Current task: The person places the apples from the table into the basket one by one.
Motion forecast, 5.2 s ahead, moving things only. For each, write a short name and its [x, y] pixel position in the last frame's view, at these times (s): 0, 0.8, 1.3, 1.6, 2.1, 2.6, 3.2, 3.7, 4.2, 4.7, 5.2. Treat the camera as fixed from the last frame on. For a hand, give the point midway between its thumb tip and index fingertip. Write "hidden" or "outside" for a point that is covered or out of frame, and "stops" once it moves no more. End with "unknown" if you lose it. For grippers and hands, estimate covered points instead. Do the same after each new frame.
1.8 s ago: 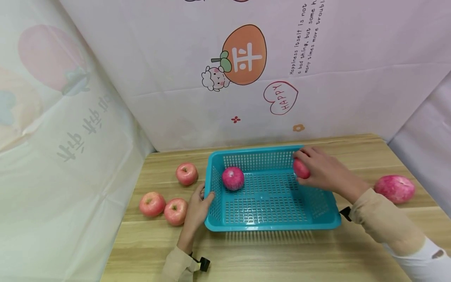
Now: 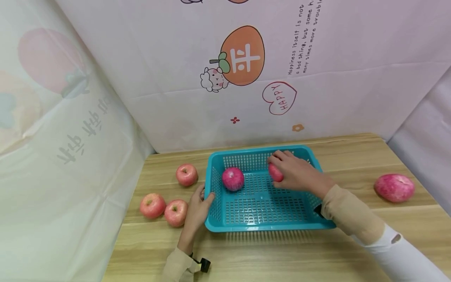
red apple: [278, 171] [264, 174] [261, 176] [259, 177] [256, 179] [255, 180] [256, 178] stops
right hand: [274, 173] [262, 178] [258, 180] [256, 180] [254, 182] [252, 184] [253, 181] [253, 180] [257, 176] [273, 170] [300, 160]

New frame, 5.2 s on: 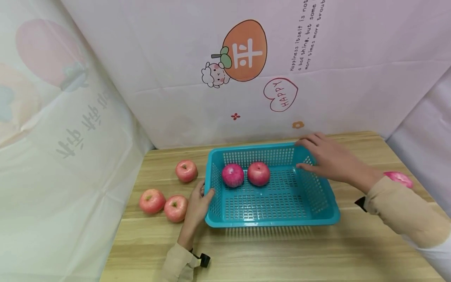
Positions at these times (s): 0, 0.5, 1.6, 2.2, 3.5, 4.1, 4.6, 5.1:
right hand: [301, 157] [337, 159] [369, 165] [376, 167] [382, 172] [383, 179] [383, 183] [384, 183]

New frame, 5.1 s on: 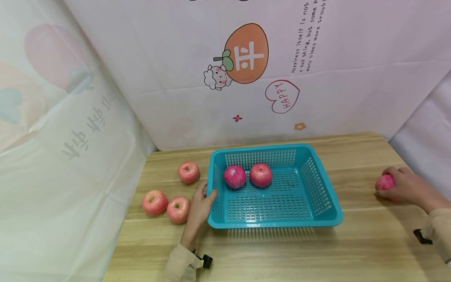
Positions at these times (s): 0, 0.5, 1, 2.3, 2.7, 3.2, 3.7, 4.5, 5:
large mottled pink fruit: [394, 186] [393, 185] [390, 181] [385, 175] [381, 174] [378, 173] [375, 172] [367, 168] [361, 167]
right hand: [387, 184] [386, 183] [384, 181] [382, 173] [377, 173] [372, 172] [369, 171] [359, 167] [354, 167]

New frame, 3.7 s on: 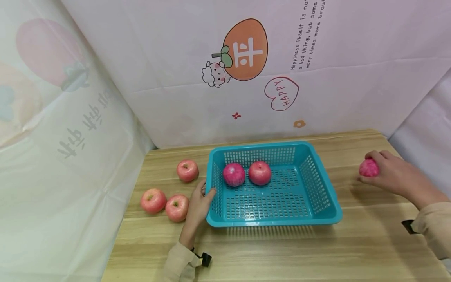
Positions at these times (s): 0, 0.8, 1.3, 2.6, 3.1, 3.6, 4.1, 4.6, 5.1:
large mottled pink fruit: [374, 170] [366, 166] [361, 165] [347, 162] [343, 163] [335, 162] [326, 162] [320, 162] [313, 163]
right hand: [368, 169] [359, 165] [354, 165] [339, 162] [335, 162] [329, 162] [320, 162] [315, 163] [308, 164]

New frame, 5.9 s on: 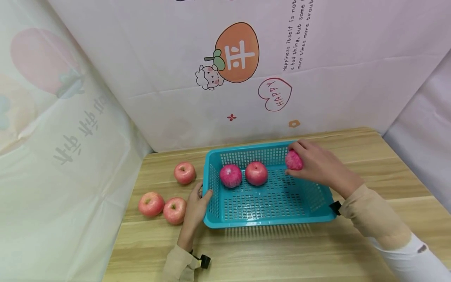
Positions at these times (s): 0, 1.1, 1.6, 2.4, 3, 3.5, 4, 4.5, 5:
large mottled pink fruit: [297, 161] [283, 161] [281, 165] [280, 168] [279, 170] stops
right hand: [292, 162] [279, 163] [276, 168] [277, 170] [276, 171] [277, 175] [276, 173] [277, 173] [279, 171]

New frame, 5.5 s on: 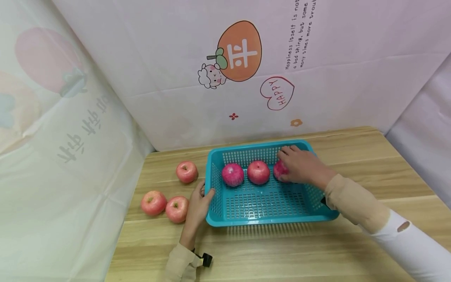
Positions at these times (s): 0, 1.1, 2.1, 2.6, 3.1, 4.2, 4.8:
right hand: [283, 168] [297, 170] [316, 166] [318, 161] stops

